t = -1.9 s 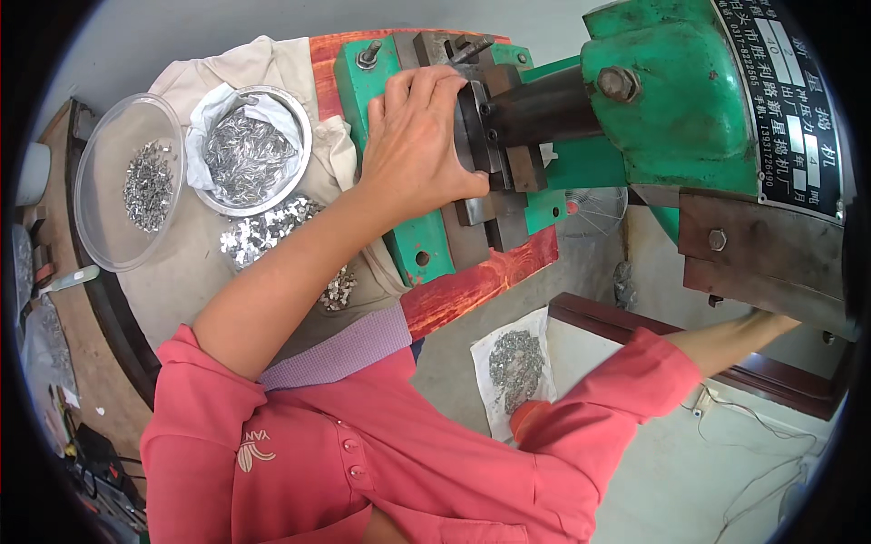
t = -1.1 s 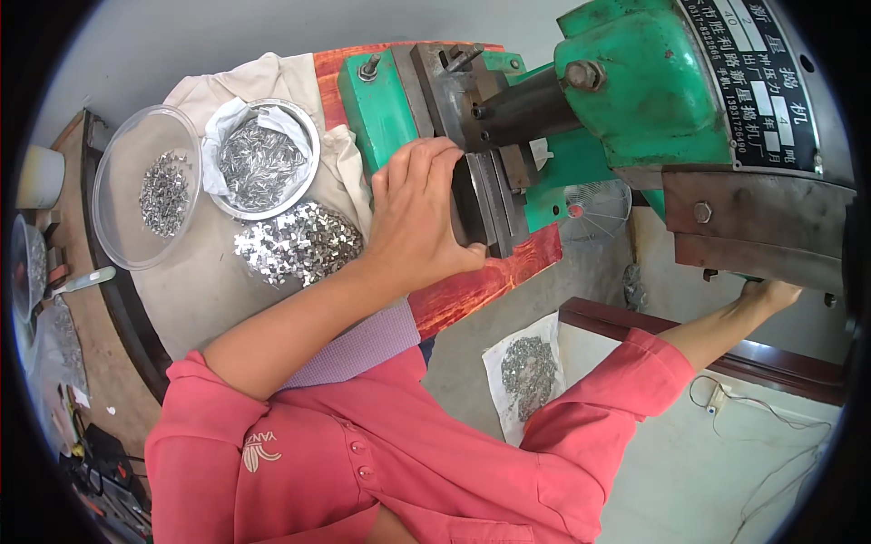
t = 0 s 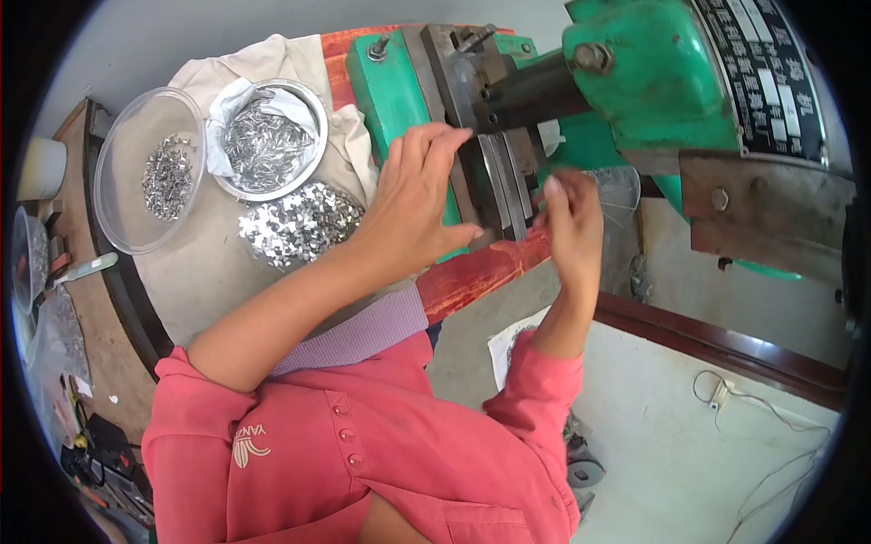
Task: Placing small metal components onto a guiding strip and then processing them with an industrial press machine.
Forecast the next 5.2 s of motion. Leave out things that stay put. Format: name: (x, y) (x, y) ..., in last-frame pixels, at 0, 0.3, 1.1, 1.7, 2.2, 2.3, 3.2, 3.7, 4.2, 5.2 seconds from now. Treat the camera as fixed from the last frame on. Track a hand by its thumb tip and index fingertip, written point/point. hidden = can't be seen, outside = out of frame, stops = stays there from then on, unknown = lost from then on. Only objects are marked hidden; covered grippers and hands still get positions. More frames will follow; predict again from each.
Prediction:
slotted metal guide strip: (497, 185) (499, 182) (381, 275) (141, 128) (294, 288) (306, 327) (309, 334) stops
flat dark metal cover strip: (502, 184) (505, 179) (382, 270) (177, 140) (422, 313) (433, 306) (432, 286) (438, 281) stops
left hand: (465, 224)/(468, 134) (458, 230)/(466, 166) (340, 253)/(352, 253) (109, 168)/(122, 134) (230, 282)/(258, 277) (264, 319)/(279, 326) (396, 123)/(388, 112) (473, 72)/(465, 68) (323, 95)/(317, 85) (254, 126)/(246, 122)
right hand: (536, 188)/(537, 186) (500, 234)/(522, 244) (392, 294)/(402, 269) (181, 162)/(194, 127) (442, 306)/(434, 299) (460, 302)/(452, 300) (436, 277)/(441, 271) (435, 292)/(443, 286) (451, 294)/(457, 288) (428, 296)/(433, 290)

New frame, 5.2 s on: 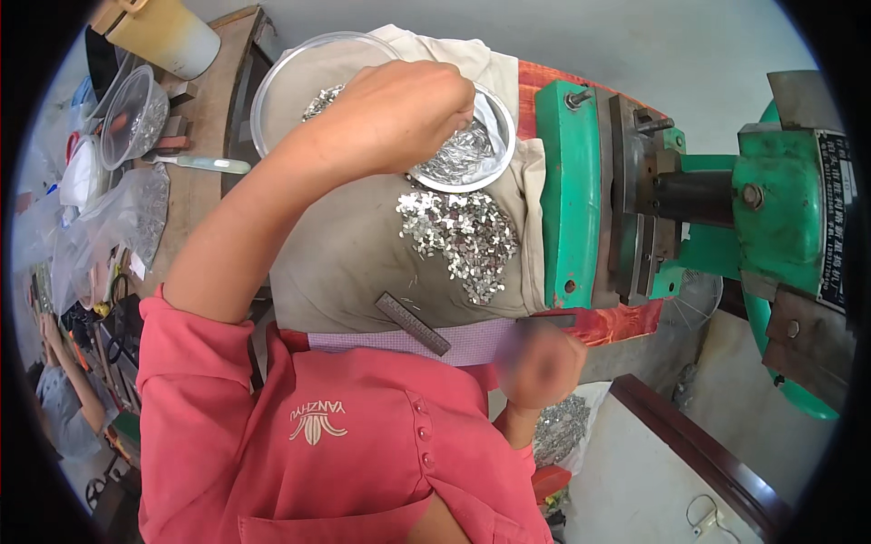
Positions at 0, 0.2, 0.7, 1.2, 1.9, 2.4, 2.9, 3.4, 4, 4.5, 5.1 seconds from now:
left hand: (451, 117)/(441, 109) (441, 122)/(441, 111) (428, 273)/(437, 262) (401, 250)/(413, 236) (410, 247)/(408, 239) (401, 248)/(404, 240) (386, 258)/(388, 240) (388, 254)/(391, 239) (391, 262)/(389, 254) (391, 265)/(390, 253) (417, 270)/(409, 258)
right hand: (532, 331)/(541, 327) (507, 337)/(513, 332) (444, 350)/(444, 328) (455, 285)/(461, 277) (431, 333)/(437, 328) (435, 314)/(437, 303) (439, 270)/(438, 256) (439, 270)/(440, 260) (443, 324)/(449, 320) (448, 291)/(450, 282) (464, 283)/(468, 276)

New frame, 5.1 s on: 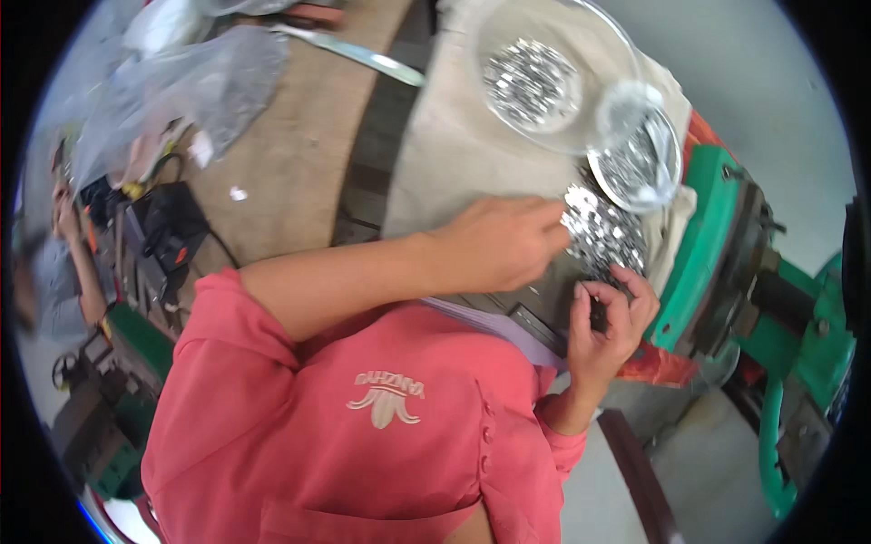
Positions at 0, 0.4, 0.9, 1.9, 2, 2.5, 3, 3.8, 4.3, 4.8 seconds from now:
clear plastic bag of metal parts: (191, 95) (191, 95) (191, 95) (191, 95) (191, 95) (157, 80) (215, 105) (193, 200) (186, 207) (176, 218)
left hand: (544, 263)/(543, 248) (517, 276)/(523, 266) (507, 320)/(512, 312) (521, 272)/(519, 257) (508, 228)/(508, 213) (251, 76)/(269, 29) (204, 85)/(212, 67) (203, 259)/(195, 235) (418, 324)/(414, 309) (460, 387)/(461, 361)
right hand: (578, 290)/(588, 286) (555, 334)/(567, 330) (526, 336)/(541, 329) (569, 271)/(572, 259) (568, 273)/(572, 261) (566, 270)/(575, 264) (565, 270)/(574, 265) (568, 269)/(576, 264) (564, 266)/(575, 263) (565, 287)/(575, 284)

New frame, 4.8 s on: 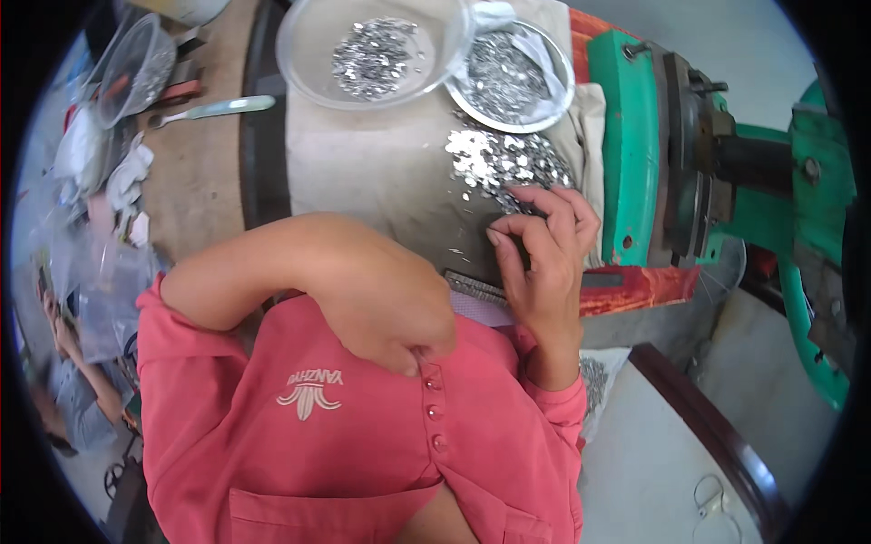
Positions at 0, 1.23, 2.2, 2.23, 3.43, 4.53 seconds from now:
left hand: (403, 370)/(399, 344) (437, 299)/(444, 273) (429, 182)/(436, 171) (429, 181)/(436, 170) (428, 195)/(426, 187) (472, 286)/(470, 279)
right hand: (496, 237)/(501, 229) (478, 303)/(486, 290) (486, 217)/(478, 204) (482, 212)/(472, 199) (482, 199)/(480, 188) (502, 210)/(508, 202)

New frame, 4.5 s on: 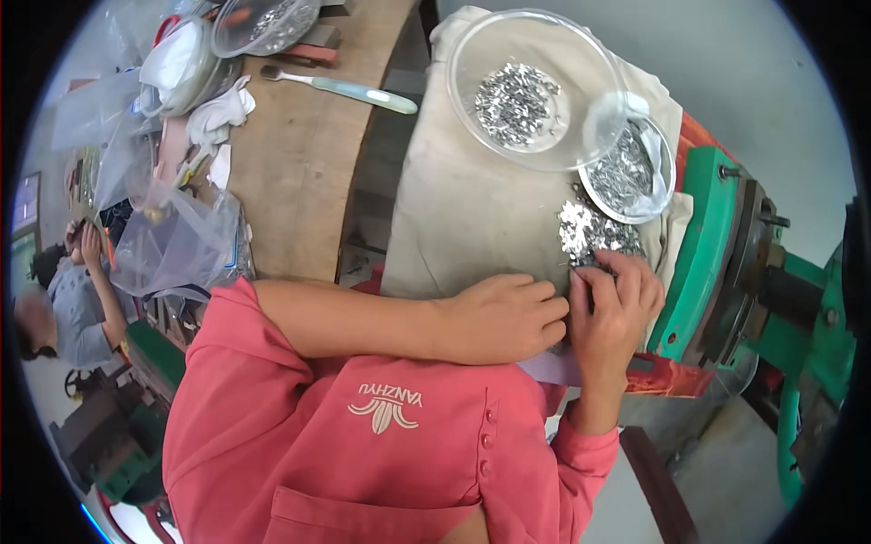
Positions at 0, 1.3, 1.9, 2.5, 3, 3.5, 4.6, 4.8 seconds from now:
left hand: (531, 338)/(532, 331) (506, 323)/(523, 309) (497, 335)/(518, 313) (503, 336)/(521, 317) (500, 327)/(514, 311) (512, 327)/(517, 318) (543, 254)/(550, 246) (545, 254)/(553, 248)
right hand: (578, 278)/(586, 273) (577, 282)/(584, 280) (543, 342)/(553, 332) (574, 301)/(579, 294) (571, 292)/(580, 290) (566, 305)/(574, 303) (573, 292)/(578, 290) (571, 295)/(577, 291)

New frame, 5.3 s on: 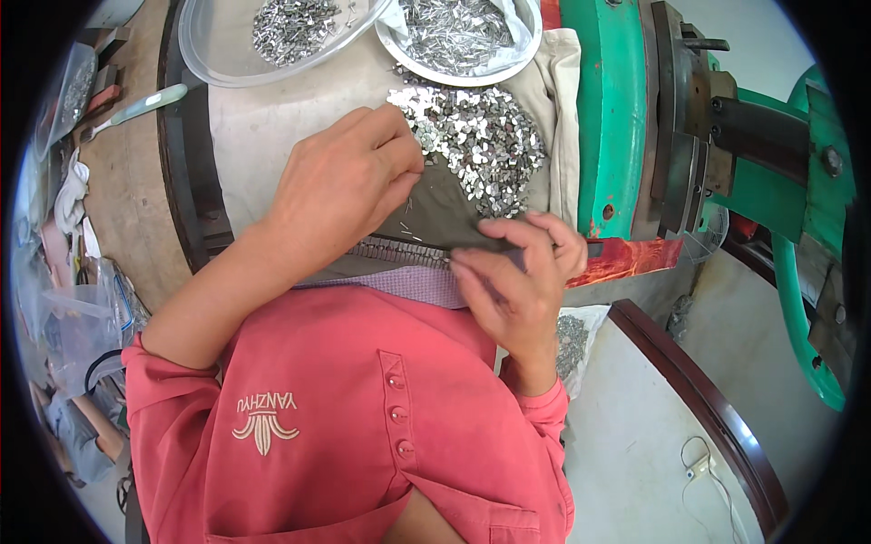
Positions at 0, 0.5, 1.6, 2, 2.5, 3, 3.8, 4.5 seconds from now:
left hand: (398, 178)/(402, 165) (391, 175)/(391, 164) (368, 207)/(368, 194) (411, 253)/(412, 239) (434, 244)/(433, 232) (406, 270)/(407, 250) (385, 270)/(392, 249) (377, 267)/(380, 248)
right hand: (460, 268)/(464, 260) (451, 174)/(451, 161) (459, 275)/(466, 268) (458, 263)/(461, 267) (465, 252)/(466, 256) (467, 233)/(463, 225) (444, 269)/(448, 271) (432, 273)/(430, 265)

